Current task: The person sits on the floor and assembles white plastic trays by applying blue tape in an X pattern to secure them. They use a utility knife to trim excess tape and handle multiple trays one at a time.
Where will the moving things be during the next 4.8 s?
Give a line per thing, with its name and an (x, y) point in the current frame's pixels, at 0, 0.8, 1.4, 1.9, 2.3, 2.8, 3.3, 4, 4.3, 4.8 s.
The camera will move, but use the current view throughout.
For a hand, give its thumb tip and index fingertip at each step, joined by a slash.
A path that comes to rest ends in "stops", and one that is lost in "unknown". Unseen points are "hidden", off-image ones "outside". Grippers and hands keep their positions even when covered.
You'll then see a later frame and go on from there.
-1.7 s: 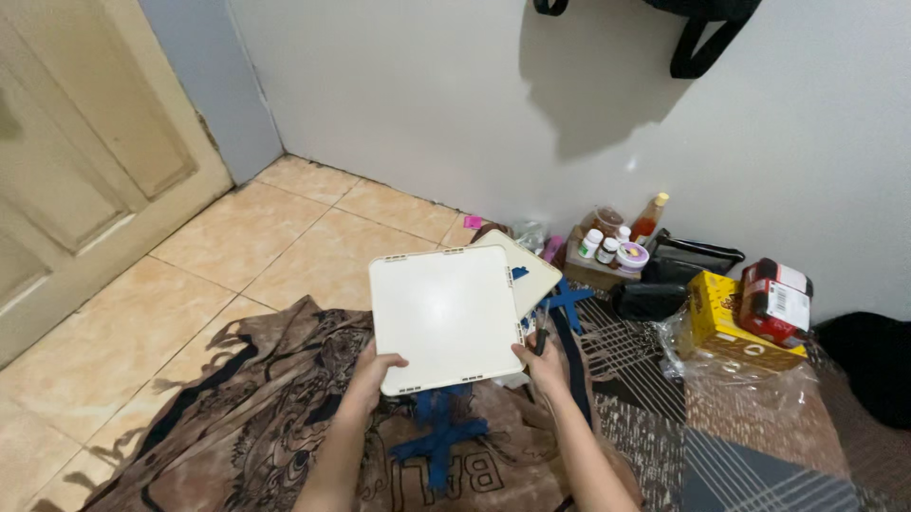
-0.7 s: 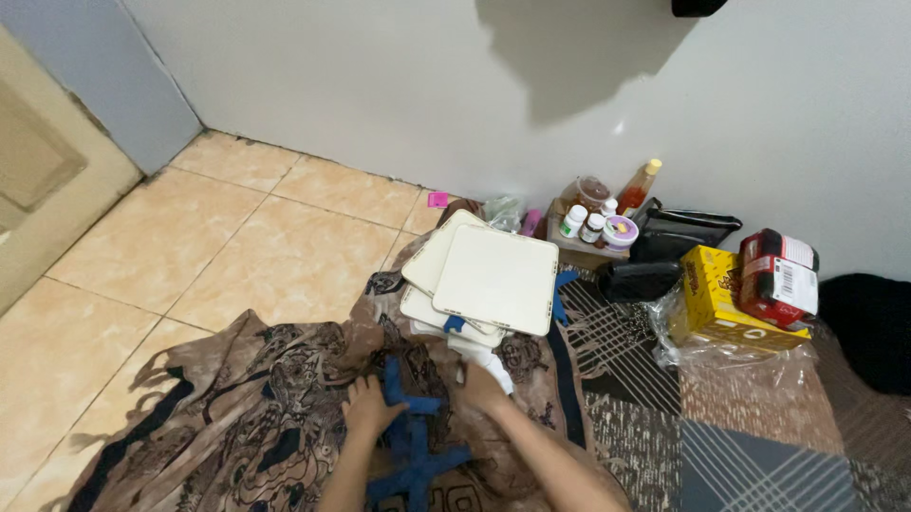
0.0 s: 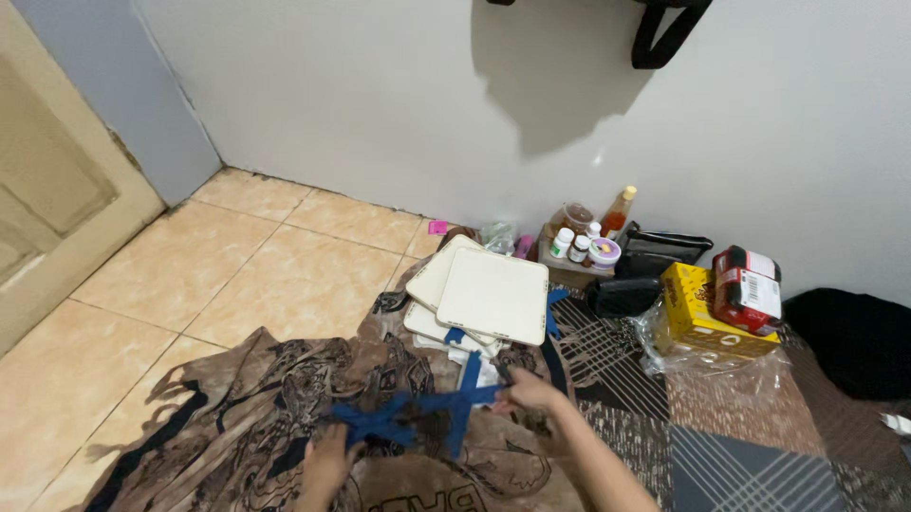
white square plastic tray: (492, 294) (492, 294) (506, 295) (479, 285) (466, 302) (472, 301) stops
white square plastic tray: (434, 277) (434, 277) (439, 248) (415, 263) (408, 305) (428, 333) (445, 387) stops
white square plastic tray: (428, 324) (428, 324) (428, 324) (428, 324) (439, 244) (415, 308) (409, 311) (409, 311) hidden hidden
blue X-shaped plastic brace: (373, 422) (488, 283) (482, 283) (482, 283) (482, 283) (482, 283) (482, 283) (479, 310) (456, 307) (190, 438)
blue X-shaped plastic brace: (464, 400) (502, 301) (520, 326) (496, 311) (489, 322) (477, 332) stops
crumpled white wipe: (483, 375) (483, 375) (483, 375) (483, 375) (483, 375) (483, 375) (483, 375) (494, 376) (471, 389) (403, 387)
black utility knife: (505, 375) (563, 325) (548, 319) (537, 315) (532, 326) (520, 331) (522, 359) (526, 398) stops
left hand: (364, 441)/(345, 422) (466, 329)/(451, 315) (425, 293)/(396, 279) (426, 310)/(429, 312) (414, 356)/(419, 354) (434, 354)/(437, 359) (452, 365)/(448, 363) (457, 350)/(449, 336) (446, 336)/(432, 327) (273, 377)/(267, 359)
right hand: (499, 398)/(498, 387) (542, 325)/(557, 324) (532, 336)/(575, 347) (513, 318)/(520, 323) (510, 328)/(514, 327) (501, 334)/(518, 337) (538, 358)/(552, 360) (479, 391)/(480, 388) (475, 411)/(479, 395) (397, 382)/(412, 365)

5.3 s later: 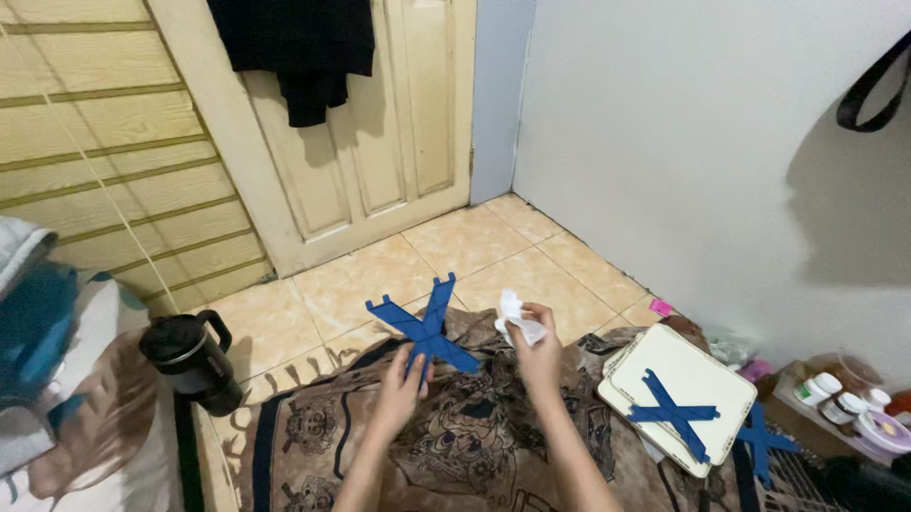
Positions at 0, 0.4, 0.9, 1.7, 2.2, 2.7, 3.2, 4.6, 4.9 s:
blue X-shaped plastic brace: (426, 336) (435, 334) (522, 322) (558, 331) (552, 338) (532, 334) (535, 323) (503, 383) (500, 389)
crumpled white wipe: (518, 319) (448, 326) (508, 319) (536, 336) (523, 350) (545, 345) (520, 359) hidden hidden
left hand: (423, 356)/(429, 354) (408, 352)/(432, 342) (467, 352)/(500, 338) (491, 349)/(528, 348) (478, 355)/(522, 355) (467, 348)/(506, 347) (475, 343)/(498, 337) (480, 401)/(459, 402) (478, 407)/(456, 400)
right hand: (512, 327)/(520, 314) (457, 344)/(450, 323) (517, 339)/(514, 306) (534, 349)/(533, 328) (523, 365)/(521, 329) (539, 358)/(532, 332) (516, 381)/(515, 340) (677, 446)/(699, 437) (685, 442)/(700, 435)

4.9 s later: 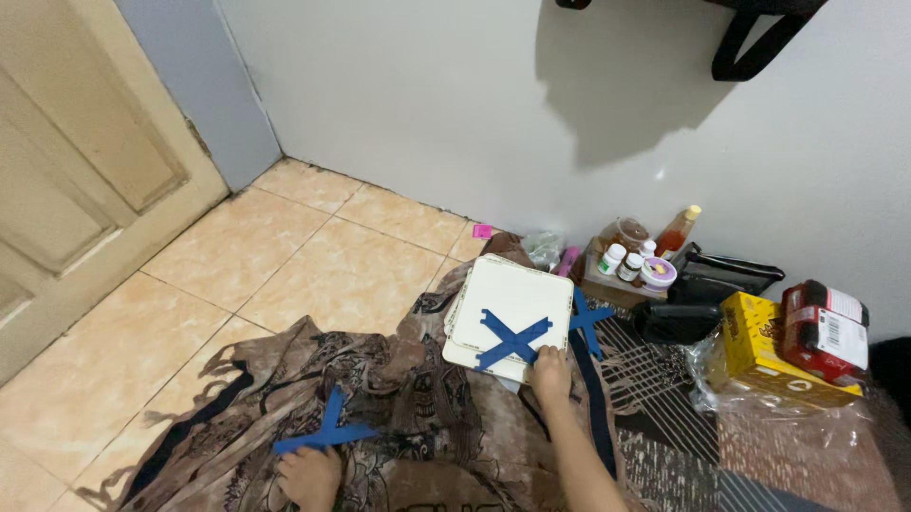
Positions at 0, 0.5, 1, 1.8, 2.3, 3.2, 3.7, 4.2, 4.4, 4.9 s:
blue X-shaped plastic brace: (327, 437) (303, 450) stops
blue X-shaped plastic brace: (514, 341) (380, 365) (275, 419) (297, 411) (338, 408) (323, 411) (309, 403) (295, 416) (298, 416) (354, 414)
crumpled white wipe: hidden (424, 398) (359, 383) (333, 406) (337, 389) (327, 449) (333, 449) (361, 400) (366, 405) (366, 342)
left hand: (329, 442)/(300, 449) (374, 375)/(377, 357) (245, 414)/(262, 363) (266, 408)/(287, 355) (291, 399)/(335, 353) (271, 401)/(325, 341) (246, 396)/(292, 332) (238, 405)/(290, 340) (239, 402)/(299, 342) (314, 392)/(360, 353)
right hand: (531, 363)/(540, 349) (402, 408)/(415, 388) (371, 407)/(375, 382) (348, 397)/(340, 387) (349, 394)/(339, 382) (344, 449)/(331, 439) (347, 456)/(341, 441) (366, 420)/(360, 412) (381, 414)/(376, 399) (376, 355)/(371, 341)

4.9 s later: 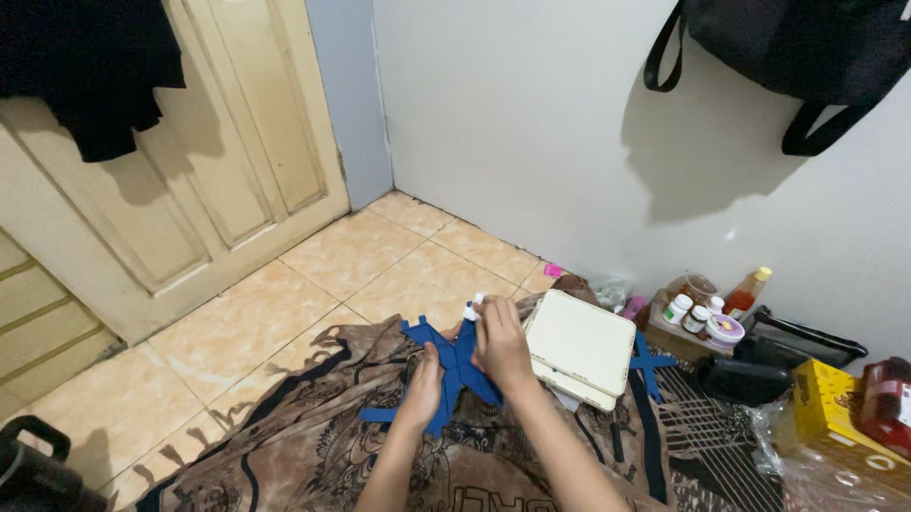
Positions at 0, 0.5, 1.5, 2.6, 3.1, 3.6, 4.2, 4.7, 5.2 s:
blue X-shaped plastic brace: (455, 361) (424, 350) (408, 402) stops
blue X-shaped plastic brace: (646, 361) (646, 361) (646, 361) (690, 361) (495, 309) (400, 349) (417, 367) (428, 371) (418, 360)
crumpled white wipe: (474, 307) (493, 310) hidden hidden hidden (400, 345) (409, 349) (414, 357) (409, 372)
left hand: (426, 341)/(458, 326) (417, 345)/(426, 328) (520, 376)/(513, 353) (616, 362)/(600, 337) (491, 312)/(506, 304) (376, 348)/(411, 345) (371, 354)/(415, 311) (388, 359)/(443, 323) (366, 357)/(408, 347)
right hand: (479, 320)/(478, 307) (498, 313)/(495, 303) (655, 407)/(666, 410) (677, 399)/(677, 396) (528, 375)/(513, 369) (411, 360)/(405, 340) (419, 363)/(413, 348) (422, 374)/(415, 354) (424, 385)/(414, 365)

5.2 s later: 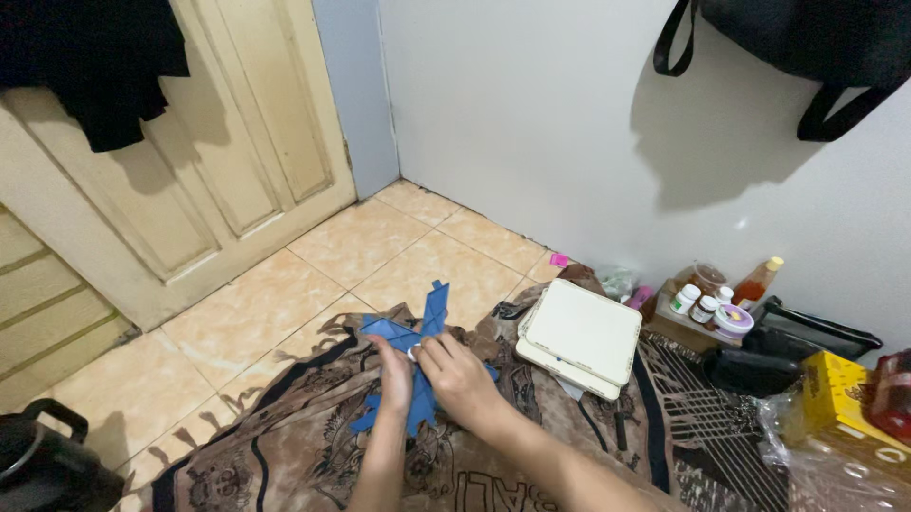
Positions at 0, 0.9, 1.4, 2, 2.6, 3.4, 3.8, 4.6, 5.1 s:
white square plastic tray: (584, 331) (584, 331) (584, 331) (584, 331) (584, 331) (584, 331) (581, 327) (593, 305) (424, 248)
blue X-shaped plastic brace: (424, 343) (411, 327) (419, 323) (405, 311) (395, 358) (393, 395) stops
crumpled white wipe: (414, 351) (432, 328) (463, 331) (426, 373) (445, 370) hidden hidden hidden hidden
left hand: (375, 339)/(415, 331) (359, 329)/(417, 303) (357, 326)/(436, 303) (347, 321)/(413, 286) (386, 327)/(373, 329) (400, 371)/(383, 367) (503, 359)/(491, 342) (533, 327)/(524, 326) (344, 312)/(337, 305)
right hand: (428, 364)/(419, 345) (441, 338)/(437, 327) (475, 346)/(470, 328) (438, 386)/(430, 369) (445, 359)/(435, 350) (459, 390)/(459, 390) (612, 362)/(618, 365) (634, 341)/(636, 343) (488, 292)/(485, 292)

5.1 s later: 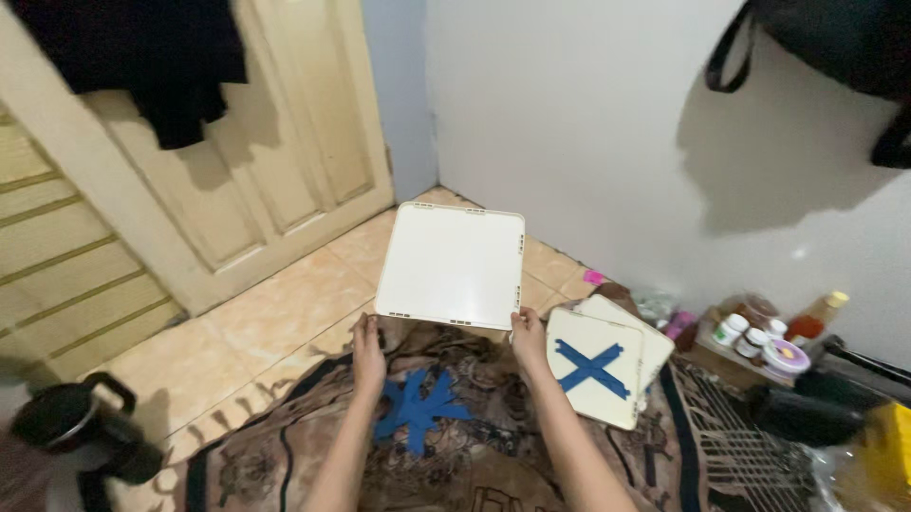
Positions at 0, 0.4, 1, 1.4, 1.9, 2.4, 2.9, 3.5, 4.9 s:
white square plastic tray: (453, 265) (343, 298) (273, 336) (233, 354) (438, 321) (501, 335) (500, 330) (504, 364) (460, 335)
crumpled white wipe: hidden hidden (518, 308) (570, 346) (521, 325) (570, 332) (553, 322) (532, 331) (536, 352)
left hand: (371, 321)/(364, 312) (335, 371)/(314, 319) (289, 365)/(292, 354) (254, 380)/(250, 372) (417, 359)/(425, 344) (471, 367)/(482, 353) (467, 363)/(473, 347) (466, 390)/(477, 374) (427, 386)/(434, 359)
right hand: (514, 312)/(511, 312) (426, 320)/(424, 321) (517, 313)/(514, 293) (557, 346)/(574, 336) (528, 334)/(533, 311) (563, 343)/(563, 332) (544, 342)/(547, 327) (532, 347)/(521, 326) (521, 369)/(514, 353)

